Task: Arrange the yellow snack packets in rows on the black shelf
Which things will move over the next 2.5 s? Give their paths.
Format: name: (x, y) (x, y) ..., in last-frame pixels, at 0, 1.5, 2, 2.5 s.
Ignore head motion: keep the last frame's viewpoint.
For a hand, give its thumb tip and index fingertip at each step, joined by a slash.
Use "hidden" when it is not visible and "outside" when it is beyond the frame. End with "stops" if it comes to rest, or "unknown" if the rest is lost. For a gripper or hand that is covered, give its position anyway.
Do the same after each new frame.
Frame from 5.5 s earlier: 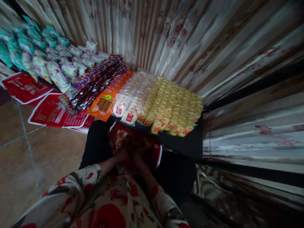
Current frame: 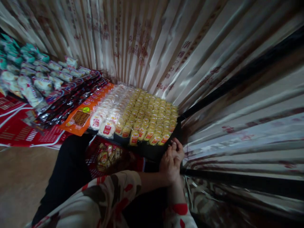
right hand: (167, 150)/(170, 141) (104, 161)/(102, 157) unknown

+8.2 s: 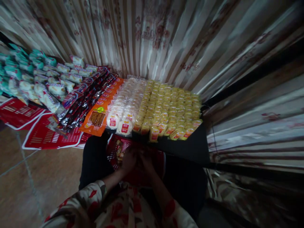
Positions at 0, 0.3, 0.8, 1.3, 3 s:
yellow snack packet: hidden (141, 157) (156, 156) (204, 149) (197, 131)
left hand: (134, 154)/(138, 149) (134, 154)/(135, 148) (151, 160)/(157, 150) (203, 159)/(206, 143) (201, 148)/(195, 135)

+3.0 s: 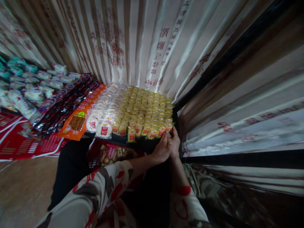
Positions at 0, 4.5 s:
left hand: (171, 143)/(167, 133) (182, 99)/(184, 95)
right hand: (167, 132)/(171, 125) (189, 104)/(186, 101)

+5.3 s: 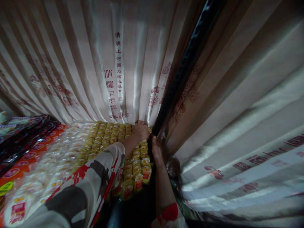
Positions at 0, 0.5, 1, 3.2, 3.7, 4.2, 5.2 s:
yellow snack packet: hidden hidden hidden hidden hidden outside (147, 158)
right hand: (154, 136)/(149, 135) (155, 138)/(148, 140) (158, 142)/(150, 138) unknown

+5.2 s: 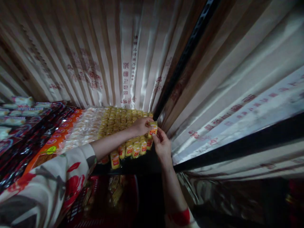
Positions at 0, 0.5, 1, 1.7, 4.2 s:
yellow snack packet: (152, 130) (160, 117) (155, 118) hidden (153, 119)
left hand: (152, 127)/(154, 123) (157, 117)/(160, 113) (152, 118)/(153, 117) (153, 116)/(154, 116) (92, 183)/(93, 180)

